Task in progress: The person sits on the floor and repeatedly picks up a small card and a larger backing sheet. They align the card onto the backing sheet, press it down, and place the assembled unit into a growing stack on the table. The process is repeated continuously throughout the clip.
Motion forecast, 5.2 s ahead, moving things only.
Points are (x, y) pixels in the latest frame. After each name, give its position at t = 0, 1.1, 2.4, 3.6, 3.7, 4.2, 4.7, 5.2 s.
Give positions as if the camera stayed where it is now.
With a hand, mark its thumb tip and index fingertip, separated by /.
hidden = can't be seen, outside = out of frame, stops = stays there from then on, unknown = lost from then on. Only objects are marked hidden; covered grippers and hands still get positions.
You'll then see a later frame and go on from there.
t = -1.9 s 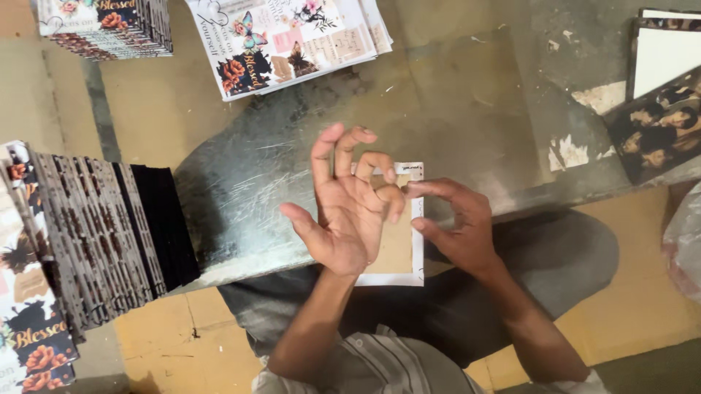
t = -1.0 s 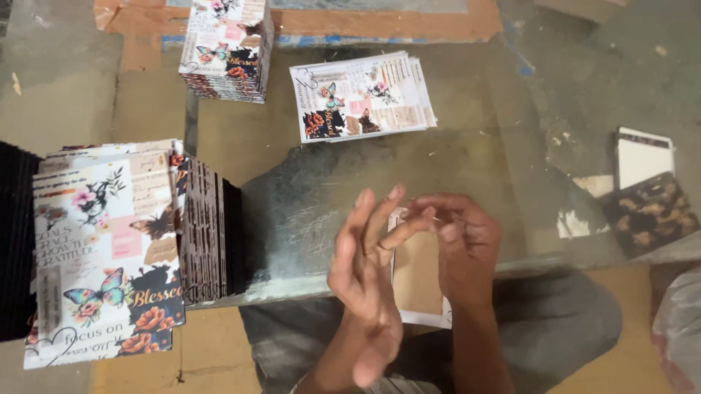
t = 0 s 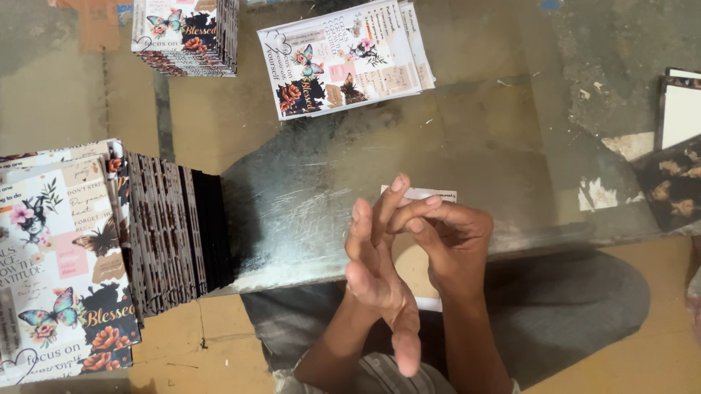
cardboard panel with butterfly-print cover: (414, 257) (414, 257) (414, 257) (414, 257) (414, 257) (423, 245) (444, 209) (413, 228)
left hand: (399, 376)/(337, 269) (271, 252)/(312, 140) (338, 203)/(392, 129) (368, 235)/(401, 138) (370, 234)/(397, 143) (423, 203)/(401, 199) (399, 234)/(411, 198) (380, 180)/(398, 195)
right hand: (413, 220)/(411, 208) (417, 214)/(435, 182) (430, 209)/(415, 209) (475, 235)/(473, 162) (484, 239)/(512, 147) (423, 270)/(496, 196) (459, 206)/(458, 189) (466, 177)/(444, 194)

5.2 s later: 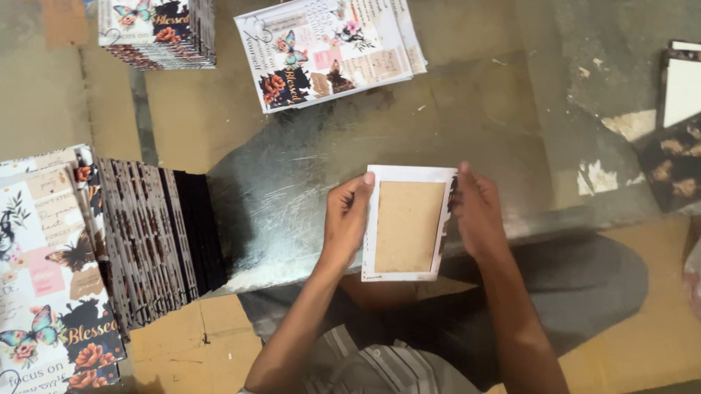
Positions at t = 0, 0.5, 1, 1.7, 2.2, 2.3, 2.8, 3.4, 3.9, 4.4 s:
cardboard panel with butterfly-print cover: (407, 223) (395, 227) (389, 242) (386, 243) (384, 243) (388, 245) (387, 243) (304, 208) (20, 278) (20, 278)
left hand: (371, 176)/(391, 190) (373, 180)/(381, 183) (367, 197)/(376, 172) (381, 228)/(392, 198) (432, 167)/(445, 140) (427, 168)/(437, 138) (461, 169)/(476, 146) (233, 223)/(231, 196) (54, 366)/outside (364, 201)/(349, 170)
right hand: (461, 168)/(439, 185) (439, 179)/(429, 184) (417, 196)/(420, 186) (392, 244)/(399, 197) (392, 238)/(407, 203) (395, 240)/(419, 203) (393, 244)/(454, 189) (413, 230)/(476, 180) (417, 228)/(438, 191) (415, 224)/(427, 193)

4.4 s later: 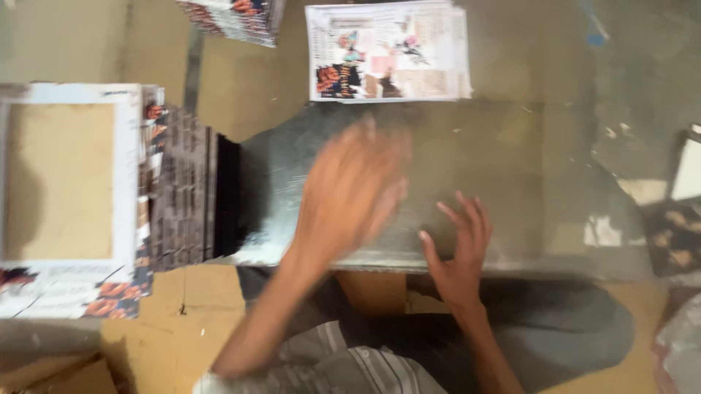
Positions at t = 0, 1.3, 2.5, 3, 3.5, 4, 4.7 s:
cardboard panel with butterfly-print cover: (380, 51) (374, 53) (417, 124) (257, 77) (376, 237) (410, 199) (408, 198)
left hand: (391, 194)/(388, 160) (426, 86)/(424, 83) (419, 157)/(416, 157) (154, 179)/(184, 162) (310, 177)/(293, 139) (379, 183)/(408, 156) (331, 182)/(332, 153)
right hand: (424, 233)/(443, 205) (427, 225)/(444, 199) (459, 165)/(453, 153) (473, 97)/(484, 91) (414, 254)/(408, 226) (436, 190)/(438, 160) (446, 212)/(494, 168)

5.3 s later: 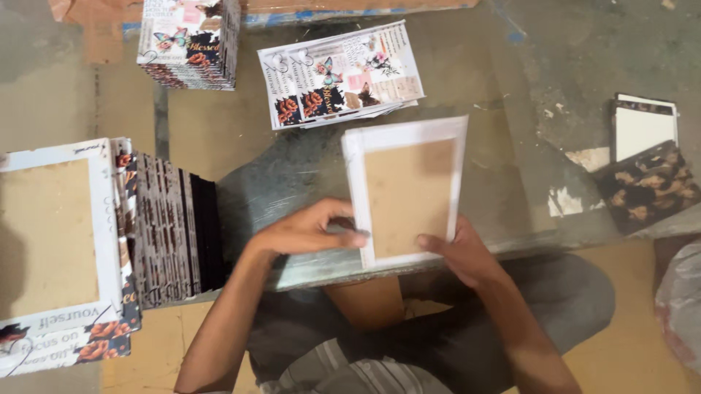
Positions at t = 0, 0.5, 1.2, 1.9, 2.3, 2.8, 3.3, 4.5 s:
cardboard panel with butterfly-print cover: (405, 195) (390, 203) (381, 215) (399, 242) (401, 252) (392, 255) (377, 271) (373, 273)
left hand: (359, 226)/(370, 212) (357, 191)/(381, 175) (309, 215)/(314, 187) (376, 201)/(387, 212) (366, 202)/(379, 221) (371, 208)/(377, 206) (371, 245)/(380, 225) (432, 206)/(429, 186)
right hand: (424, 235)/(419, 219) (432, 203)/(422, 173) (432, 217)/(472, 181) (429, 225)/(422, 208) (441, 205)/(426, 215) (426, 222)/(423, 212) (402, 249)/(415, 218) (377, 290)/(438, 218)

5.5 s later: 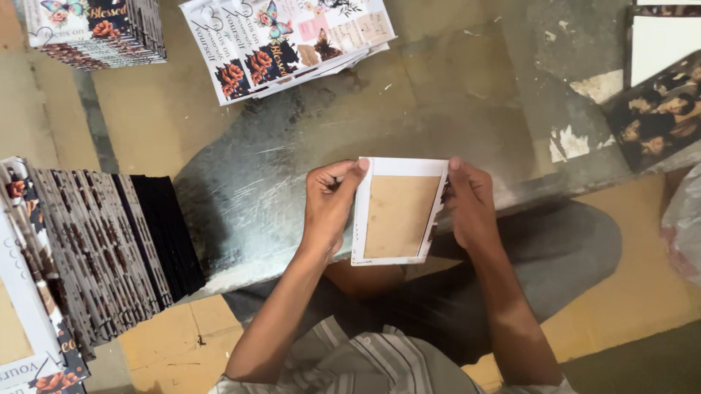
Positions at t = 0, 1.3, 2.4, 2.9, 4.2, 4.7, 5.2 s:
cardboard panel with butterfly-print cover: (398, 212) (385, 239) (396, 235) (388, 235) (19, 274) stops
cardboard panel with butterfly-print cover: (303, 28) (303, 28) (303, 28) (303, 28) (303, 28) (299, 13) (370, 47)
left hand: (367, 165)/(379, 174) (367, 211)/(382, 183) (346, 207)/(372, 187) (397, 113)/(396, 84) outside (343, 62)/(339, 48) (366, 78)/(361, 64)
right hand: (457, 162)/(433, 174) (410, 207)/(416, 180) (405, 220)/(407, 194) (397, 214)/(442, 166) (399, 222)/(425, 179) (410, 215)/(422, 180) (434, 205)/(457, 171)

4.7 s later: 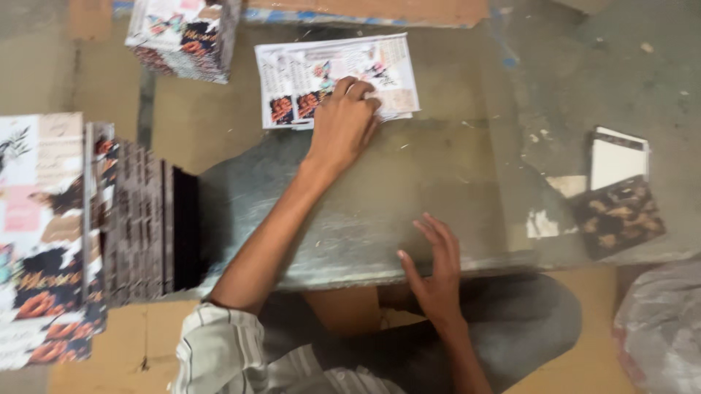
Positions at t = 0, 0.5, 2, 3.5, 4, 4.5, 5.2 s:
cardboard panel with butterfly-print cover: (353, 79) (409, 115) (371, 249) (400, 235) (382, 265) (372, 240) (382, 246)
left hand: (371, 120)/(370, 110) (399, 131)/(398, 121) (352, 232)/(373, 210) (347, 243)/(356, 243) (358, 253)/(383, 232) (350, 238)/(365, 214) (375, 213)/(357, 205)
right hand: (402, 253)/(418, 224) (423, 249)/(446, 223) (403, 243)/(404, 215) (410, 281)/(406, 255) (403, 256)/(403, 239) (392, 234)/(387, 216) (364, 279)/(415, 206)

